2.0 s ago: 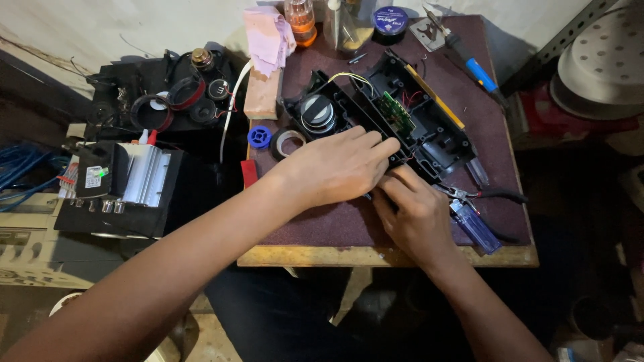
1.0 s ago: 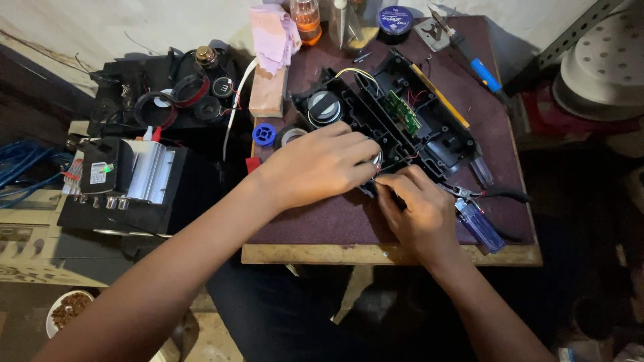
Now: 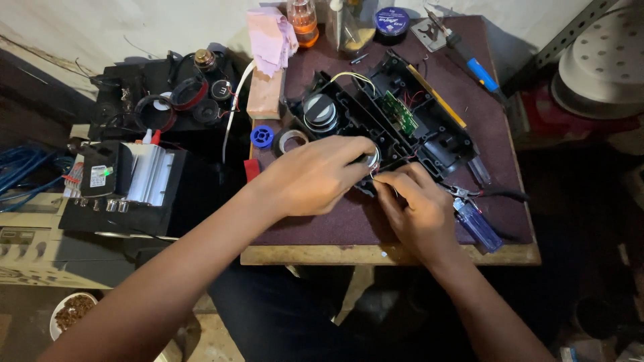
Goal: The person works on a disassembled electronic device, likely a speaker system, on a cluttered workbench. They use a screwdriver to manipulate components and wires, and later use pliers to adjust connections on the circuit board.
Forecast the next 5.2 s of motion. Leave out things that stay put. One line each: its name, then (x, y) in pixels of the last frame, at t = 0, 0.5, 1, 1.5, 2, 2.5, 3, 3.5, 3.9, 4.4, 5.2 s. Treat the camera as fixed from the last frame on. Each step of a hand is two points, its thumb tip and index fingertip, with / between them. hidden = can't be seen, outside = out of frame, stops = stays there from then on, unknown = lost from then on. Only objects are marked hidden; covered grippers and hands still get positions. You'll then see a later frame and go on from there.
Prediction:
black-and-red handled pliers: (481, 202) (481, 202) (481, 202) (481, 202) (481, 202) (481, 202) (481, 202) (481, 202) (490, 207) (499, 198) (415, 177)
thin white speaker wire: (372, 175) (370, 177) (372, 174) (374, 175) (378, 173) (384, 166) stops
left hand: (363, 167)/(368, 168) (357, 194)/(366, 173) (360, 179)/(368, 170) (368, 168)/(366, 168) (359, 171)/(369, 170) (370, 169)/(368, 170) (373, 174)/(367, 169) (369, 165)/(359, 173) (368, 165)/(362, 172) (374, 160)/(366, 169) (375, 161)/(379, 157)
right hand: (376, 183)/(373, 180) (374, 184)/(370, 181) (377, 180)/(372, 179) (381, 175)/(376, 173) (384, 175)/(381, 173) (394, 166)/(391, 166) (424, 184)/(428, 173) (495, 240)/(489, 188) (507, 234)/(500, 200) (520, 197)/(478, 200) (409, 189)/(426, 164)

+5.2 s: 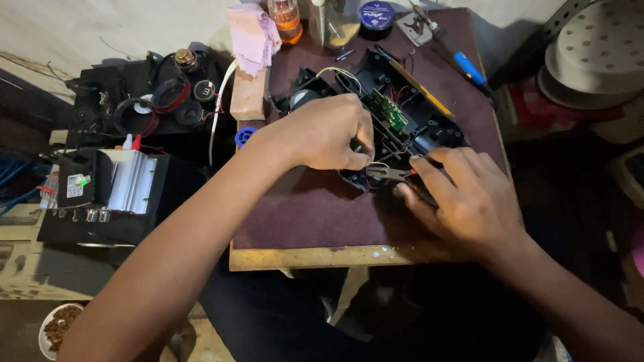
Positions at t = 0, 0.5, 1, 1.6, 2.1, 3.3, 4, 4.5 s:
black-and-red handled pliers: (404, 178) (399, 175) (397, 177) (399, 175) (397, 178) (396, 168) (421, 205) (370, 236)
thin white speaker wire: (378, 165) (377, 163) (376, 163) (373, 164) (369, 169) (367, 164) (370, 176) (370, 176)
left hand: (364, 160)/(369, 156) (366, 161)/(371, 157) (365, 160)/(369, 161) (366, 157)/(373, 157) (345, 146)/(364, 146) (365, 157)/(369, 165) (361, 154)/(371, 153) (360, 157)/(369, 152)
right hand: (400, 188)/(416, 162) (393, 181)/(408, 160) (391, 180)/(406, 166) (396, 179)/(410, 160) (394, 183)/(407, 165) (392, 173)/(408, 153) (418, 214)/(427, 188) (364, 246)/(366, 219)

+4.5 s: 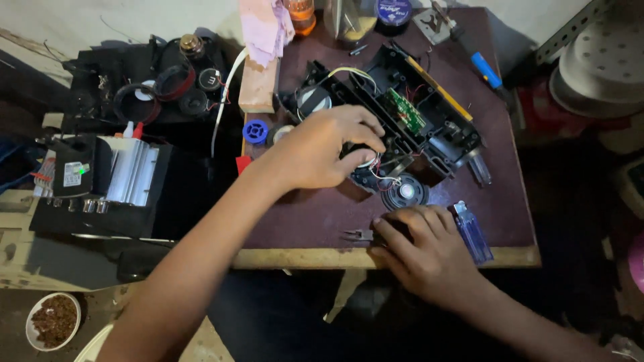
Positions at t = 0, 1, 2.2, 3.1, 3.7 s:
thin white speaker wire: (383, 178) (375, 169) (387, 168) (383, 156) (381, 153)
left hand: (373, 157)/(383, 153) (363, 155)/(369, 158) (370, 157)/(362, 173) (372, 159)/(377, 156) (374, 154)/(375, 157)
right hand: (372, 249)/(376, 222) (382, 174)/(388, 173) (393, 170)/(398, 168) (388, 153)/(391, 154) (387, 149)/(390, 150)

